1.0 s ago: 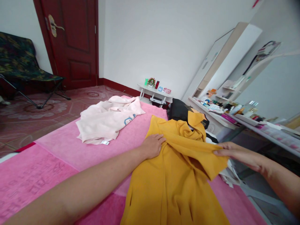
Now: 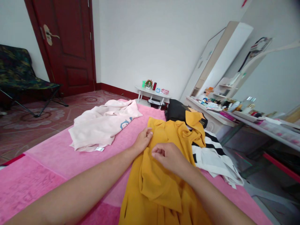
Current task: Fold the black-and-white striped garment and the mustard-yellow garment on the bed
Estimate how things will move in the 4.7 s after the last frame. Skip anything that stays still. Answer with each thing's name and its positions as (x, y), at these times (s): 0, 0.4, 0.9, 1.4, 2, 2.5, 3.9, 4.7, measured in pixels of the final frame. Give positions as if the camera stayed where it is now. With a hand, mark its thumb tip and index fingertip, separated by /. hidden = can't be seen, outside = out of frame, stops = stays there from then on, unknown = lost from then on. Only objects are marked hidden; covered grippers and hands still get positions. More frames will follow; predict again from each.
mustard-yellow garment: (166, 174) (169, 160) (169, 155) (163, 161) (163, 169) (163, 178) (167, 176) (165, 179)
left hand: (152, 133)/(153, 130) (161, 131)/(163, 126) (160, 124)/(163, 123) (162, 126)/(162, 124) (161, 130)/(157, 125) (155, 144)/(155, 133) outside (159, 143)/(163, 139)
right hand: (154, 156)/(153, 159) (148, 164)/(149, 163) (149, 164)/(149, 163) (171, 147)/(169, 139) (172, 147)/(168, 144) (172, 148)/(167, 145) (172, 147)/(168, 144) (166, 147)/(164, 146)

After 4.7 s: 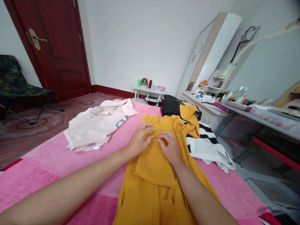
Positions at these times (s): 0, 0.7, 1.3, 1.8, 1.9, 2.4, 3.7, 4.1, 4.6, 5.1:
left hand: (153, 136)/(157, 133) (159, 158)/(162, 141) (159, 158)/(162, 141) (160, 158)/(162, 141) (160, 158)/(162, 141) (159, 158)/(162, 141) (160, 150)/(156, 137) (158, 151)/(162, 140) (154, 148)/(161, 139) (154, 137)/(155, 137)

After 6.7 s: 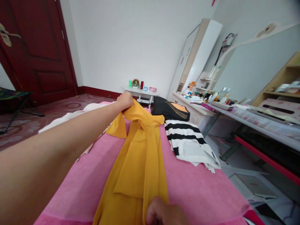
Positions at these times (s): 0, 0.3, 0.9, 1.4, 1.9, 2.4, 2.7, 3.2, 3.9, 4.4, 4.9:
mustard-yellow garment: (138, 166) (139, 163) (141, 154) (142, 151) (142, 152) (142, 156) (141, 167) (138, 179) (139, 184) (143, 188) (144, 184)
left hand: (132, 102)/(131, 101) (123, 122)/(122, 121) (134, 123)/(134, 123) (135, 121)/(134, 122) (130, 123)/(129, 123) (130, 123)/(129, 123) (130, 125)/(130, 122) (141, 141)/(149, 141) (139, 172)/(143, 181) (135, 200)/(141, 204) outside

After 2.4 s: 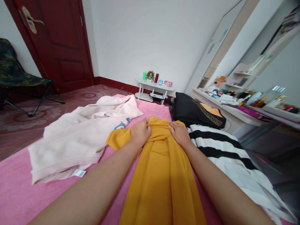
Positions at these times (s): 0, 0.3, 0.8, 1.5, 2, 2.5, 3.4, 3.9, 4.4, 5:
mustard-yellow garment: (160, 169) (159, 183) (162, 216) outside outside outside outside (161, 195) (166, 201) (174, 212)
left hand: (148, 126)/(147, 124) (148, 128)/(148, 124) (168, 160)/(180, 161) outside outside unknown
right hand: (170, 126)/(168, 125) (167, 131)/(168, 126) (192, 178)/(183, 165) outside outside unknown

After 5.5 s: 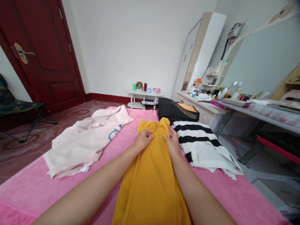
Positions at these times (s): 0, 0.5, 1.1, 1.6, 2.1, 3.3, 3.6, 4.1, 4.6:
mustard-yellow garment: (154, 170) (154, 165) (154, 175) (155, 196) (154, 200) (156, 182) (155, 164) (157, 131) (159, 151)
left hand: (153, 136)/(152, 132) (150, 132)/(155, 131) (142, 138)/(145, 137) (139, 144)/(144, 139) outside unknown
right hand: (165, 136)/(169, 128) (165, 124)/(163, 121) (158, 127)/(157, 124) (166, 153)/(163, 143) outside (173, 177)/(163, 166) (167, 145)/(168, 144) (172, 118)/(174, 115) (188, 164)/(177, 160)

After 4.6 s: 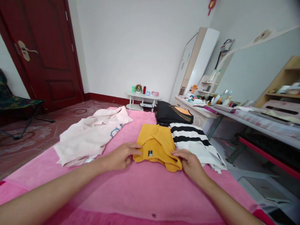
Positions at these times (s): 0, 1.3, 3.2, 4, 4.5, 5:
mustard-yellow garment: (157, 146) (157, 147) (163, 143) (192, 119) (195, 135) (200, 137)
left hand: (130, 157)/(145, 155) (140, 153)/(134, 149) (174, 174)/(179, 156) (144, 138)/(145, 141) (146, 141)/(146, 144) (147, 142)/(147, 143)
right hand: (180, 157)/(171, 154) (169, 143)/(170, 144) (161, 141)/(163, 134) (195, 123)/(196, 123) (187, 143)/(193, 133) (187, 148)/(187, 138)

